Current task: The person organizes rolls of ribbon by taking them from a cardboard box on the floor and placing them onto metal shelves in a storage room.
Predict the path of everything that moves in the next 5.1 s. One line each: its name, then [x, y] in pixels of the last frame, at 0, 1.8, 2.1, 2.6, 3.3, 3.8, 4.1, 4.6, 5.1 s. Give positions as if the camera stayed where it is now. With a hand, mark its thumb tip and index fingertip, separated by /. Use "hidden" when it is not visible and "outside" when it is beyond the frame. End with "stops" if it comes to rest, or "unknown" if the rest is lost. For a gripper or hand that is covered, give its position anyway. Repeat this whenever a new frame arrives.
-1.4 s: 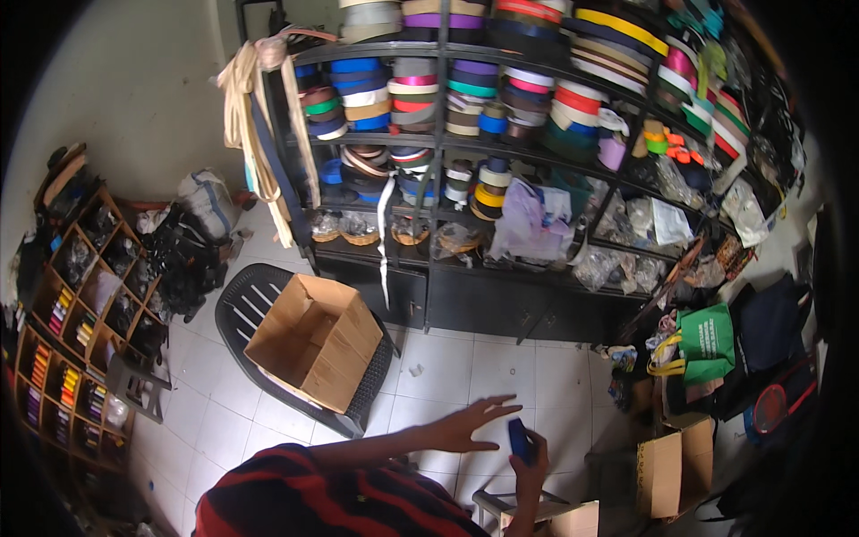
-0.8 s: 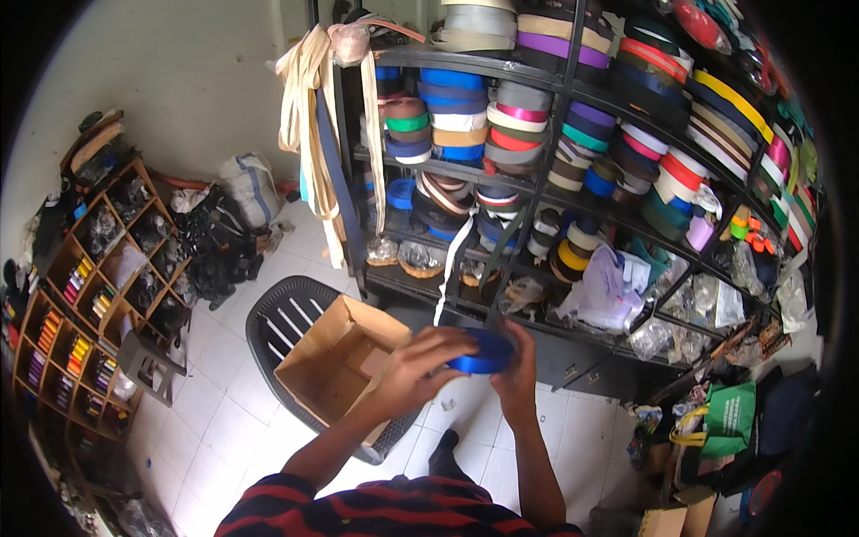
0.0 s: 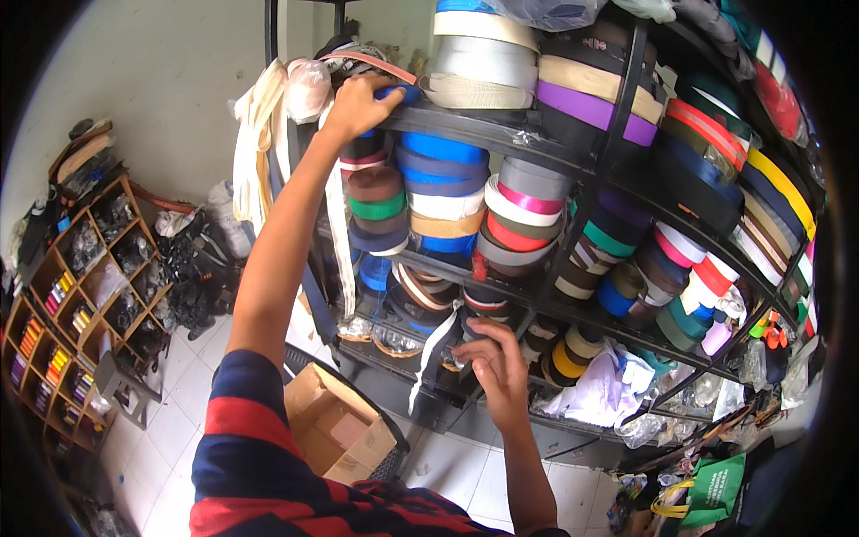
bright blue ribbon roll: [397, 94] hidden outside hidden hidden hidden hidden hidden hidden
left hand: [401, 93]/[393, 85] outside outside outside unknown
right hand: [472, 362]/[477, 327] outside outside unknown

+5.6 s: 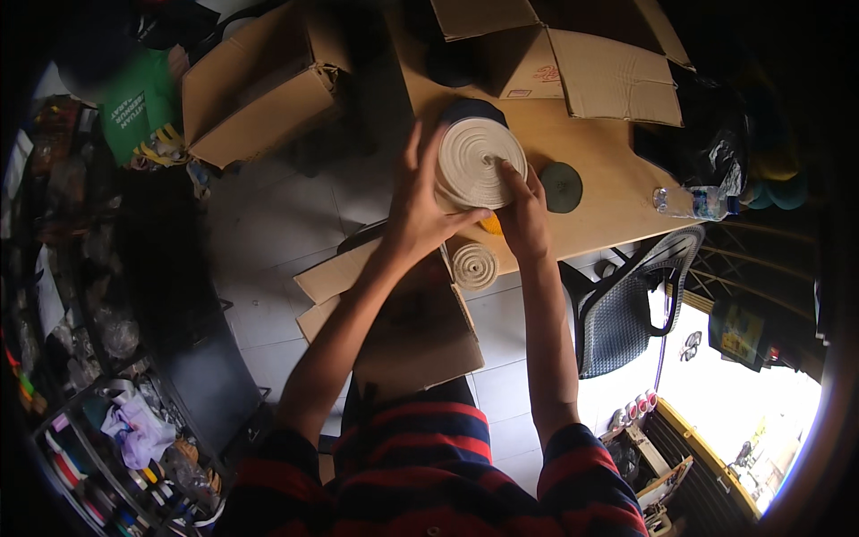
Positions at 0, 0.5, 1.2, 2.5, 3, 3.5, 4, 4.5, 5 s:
large beige ribbon roll: [482, 162] [425, 206] [337, 323] [250, 533] outside outside outside outside outside
large navy ribbon roll: [470, 110] [470, 110] [436, 137] outside [203, 528] outside outside outside outside
left hand: [483, 210]/[448, 137] [379, 199]/[387, 194] [297, 317]/[313, 311] outside/[248, 527] outside outside outside outside outside
right hand: [506, 164]/[502, 154] [450, 209]/[461, 197] [442, 159]/[451, 97] [201, 532]/[194, 507] [188, 514]/[197, 505] outside unknown

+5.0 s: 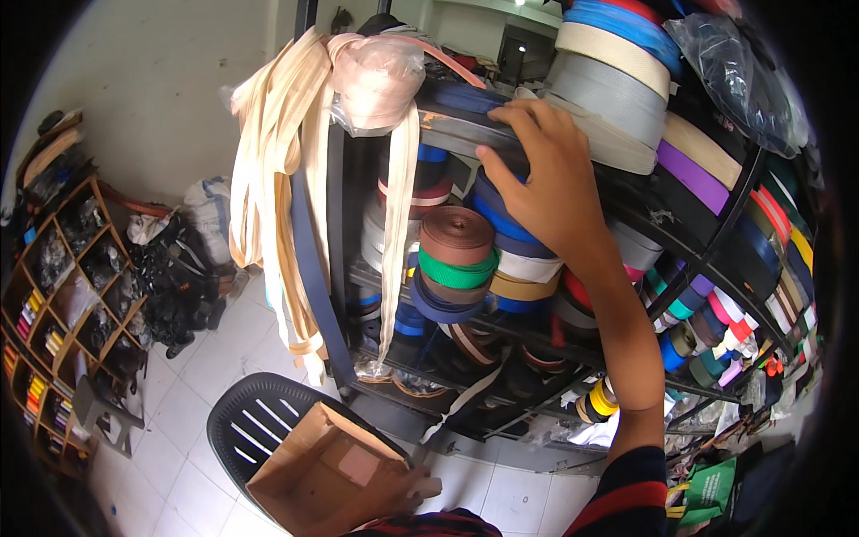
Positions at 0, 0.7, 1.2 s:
large beige ribbon roll: [421, 483] [424, 466] [445, 466]
left hand: [422, 496]/[426, 474] [415, 477]/[425, 457] [431, 480]/[439, 456]
right hand: [486, 156]/[500, 120] [432, 480]/[425, 446] [456, 476]/[454, 448]

